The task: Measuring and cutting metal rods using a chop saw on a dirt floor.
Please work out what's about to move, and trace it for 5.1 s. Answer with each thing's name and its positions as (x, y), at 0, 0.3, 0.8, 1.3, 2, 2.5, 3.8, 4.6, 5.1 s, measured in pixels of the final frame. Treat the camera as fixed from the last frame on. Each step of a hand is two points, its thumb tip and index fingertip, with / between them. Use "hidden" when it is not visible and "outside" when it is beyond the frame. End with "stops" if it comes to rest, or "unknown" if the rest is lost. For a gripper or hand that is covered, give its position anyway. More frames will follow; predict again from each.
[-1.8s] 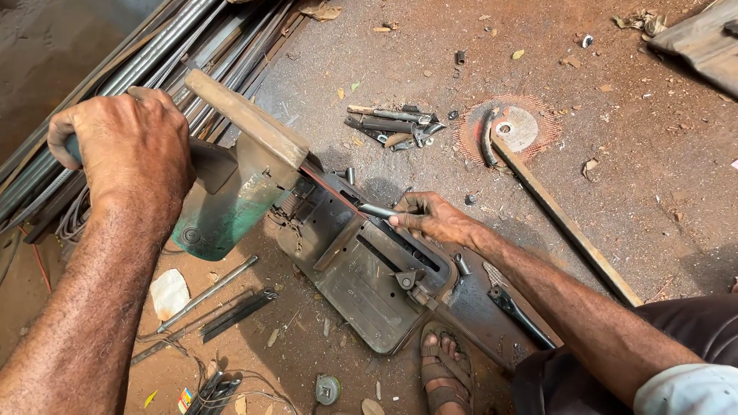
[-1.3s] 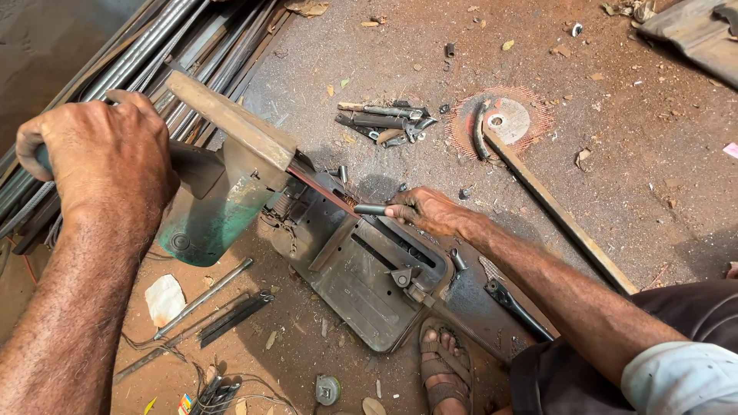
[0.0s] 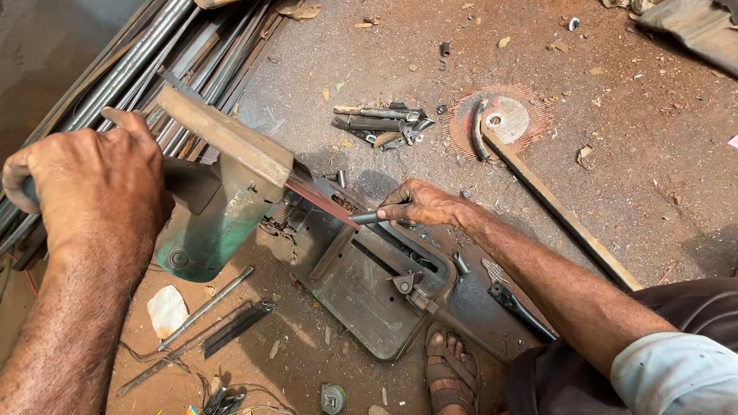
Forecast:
chop saw with green motor: (231, 198) (226, 198) (227, 198) (230, 199) (234, 198) (238, 188) (293, 179) stops
short steel rod: (378, 216) (378, 212) (379, 214) (383, 199) (378, 221) (363, 252) (314, 337) (284, 346) (284, 346)
round grey tape measure: (332, 398) (332, 398) (332, 398) (332, 398) (332, 398) (332, 398) (332, 398) (329, 361) (326, 386)
left hand: (128, 172)/(105, 107) (126, 172)/(101, 106) (130, 171)/(99, 109) (124, 174)/(97, 110) (126, 178)/(97, 114) (138, 195)/(95, 177) (324, 352)/(323, 340) (348, 370)/(321, 346) (338, 369)/(315, 359)
right hand: (380, 218)/(382, 221) (384, 224)/(386, 216) (382, 231)/(377, 217) (389, 206)/(393, 196) (391, 226)/(395, 214) (391, 242)/(379, 229) (325, 376)/(337, 373) (328, 343)/(332, 335) (336, 362)/(342, 359)

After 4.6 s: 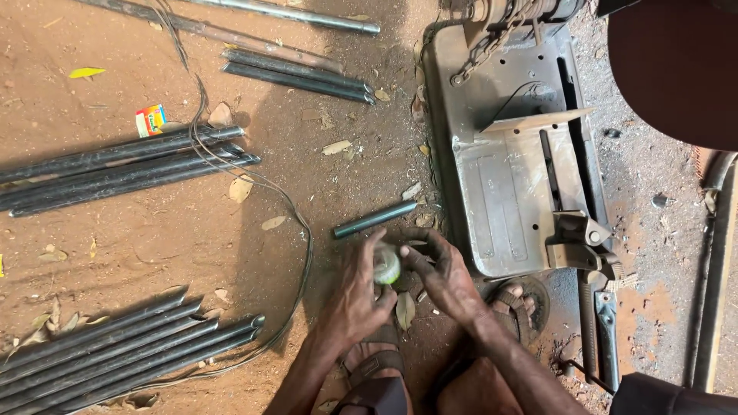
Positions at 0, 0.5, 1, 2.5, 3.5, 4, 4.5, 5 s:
round grey tape measure: (385, 265) (375, 294) (340, 227) (350, 231) (345, 234) (347, 233) stops
left hand: (384, 284)/(379, 237) (393, 284)/(377, 251) (347, 222)/(344, 223) (355, 224)/(349, 223) (353, 227)/(347, 225) (355, 226)/(348, 226) (356, 229)/(350, 228) (358, 225)/(348, 220)
right hand: (407, 251)/(408, 241) (397, 275)/(395, 273) (423, 188)/(427, 191) (437, 303)/(445, 297) (396, 226)/(396, 223) (395, 218)/(400, 215) (395, 215)/(399, 216) (403, 266)/(415, 269)

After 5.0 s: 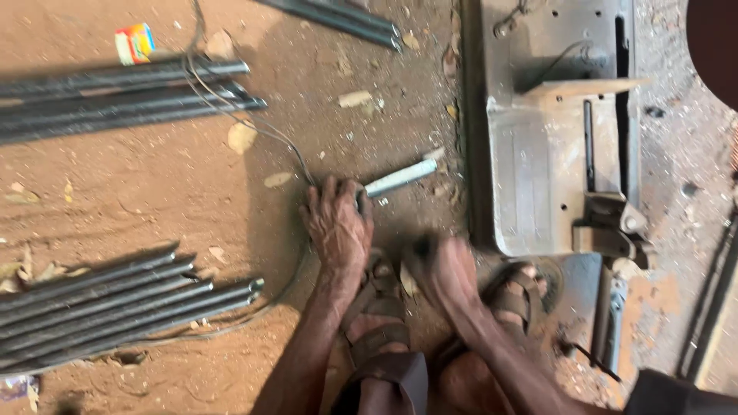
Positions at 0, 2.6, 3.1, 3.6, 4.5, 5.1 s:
chop saw with green motor: (594, 92) hidden outside outside outside outside
short steel rod: (397, 180) (590, 112) (575, 94) (573, 76) (573, 83) (575, 88)
round grey tape measure: (357, 201) (396, 243) stops
left hand: (363, 193)/(352, 186) (553, 129)/(567, 105) (557, 109)/(576, 88) (543, 108)/(583, 89) (554, 112)/(576, 95) (549, 117)/(568, 101)

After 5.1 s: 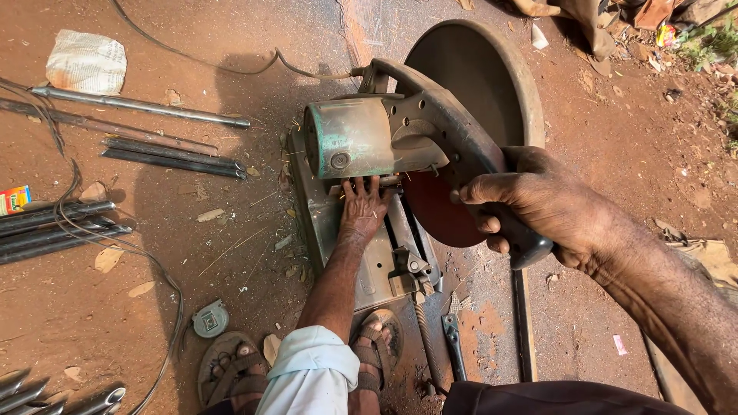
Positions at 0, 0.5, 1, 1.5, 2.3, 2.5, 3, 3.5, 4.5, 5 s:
chop saw with green motor: (419, 141) (416, 148) (410, 152) (411, 153) (407, 157) (405, 157) (404, 157) (404, 157) (434, 89) (430, 89)
short steel rod: (385, 182) (382, 186) hidden hidden hidden hidden hidden hidden (384, 198) (384, 188)
left hand: (374, 204)/(384, 191) (374, 210)/(375, 204) (374, 205)/(383, 187) (373, 206)/(380, 193) (374, 211)/(380, 194) (374, 211)/(379, 195) (373, 211)/(379, 194) (372, 209)/(378, 192) (374, 206)/(377, 190) (384, 193)/(366, 189)
right hand: (464, 192)/(465, 190) (456, 201)/(457, 190) (453, 211)/(453, 198) (453, 217)/(450, 201) (445, 225)/(448, 212) (447, 228)/(445, 211) (445, 229)/(444, 215) (446, 231)/(443, 214) (490, 16)/(485, 34) unknown

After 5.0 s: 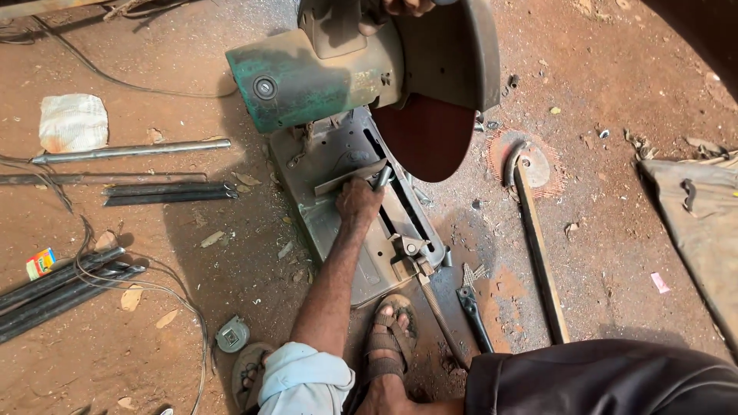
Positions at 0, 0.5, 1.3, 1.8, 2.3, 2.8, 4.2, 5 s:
chop saw with green motor: (386, 83) (376, 87) (375, 122) (374, 128) (374, 129) (376, 133) (378, 137) (374, 144)
left hand: (381, 187)/(363, 185) (385, 192)/(365, 186) (385, 192)/(370, 184) (385, 200)/(374, 188) (383, 199)/(378, 195) (386, 202)/(380, 192) (381, 192)/(376, 187) (378, 201)/(376, 187)

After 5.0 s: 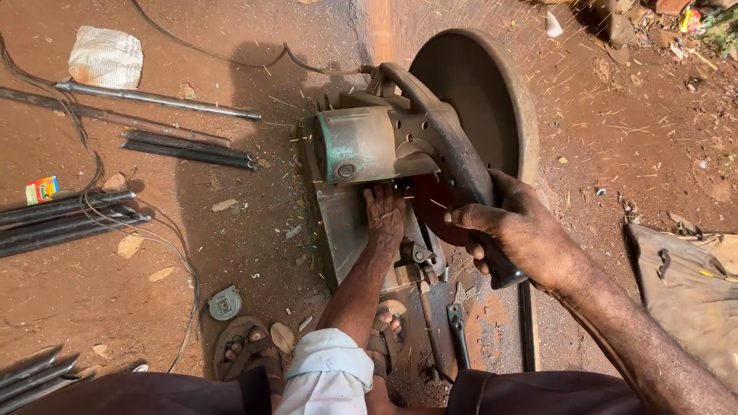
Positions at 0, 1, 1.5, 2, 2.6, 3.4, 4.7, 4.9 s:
chop saw with green motor: (422, 146) (416, 154) (413, 163) (432, 59) (454, 64) (474, 83) (457, 71) (465, 70)
short steel rod: hidden hidden hidden (386, 198) (480, 247) (514, 214) (495, 212) (485, 205)
left hand: (399, 204)/(399, 190) (398, 210)/(394, 212) (396, 206)/(397, 188) (383, 209)/(377, 214) (476, 253)/(480, 270) outside outside outside
right hand: (453, 212)/(459, 197) (439, 226)/(449, 215) (453, 251)/(457, 229) (641, 9)/(604, 26) (477, 251)/(460, 250) (517, 230)/(506, 222) (497, 228)/(488, 220) (493, 229)/(497, 205)

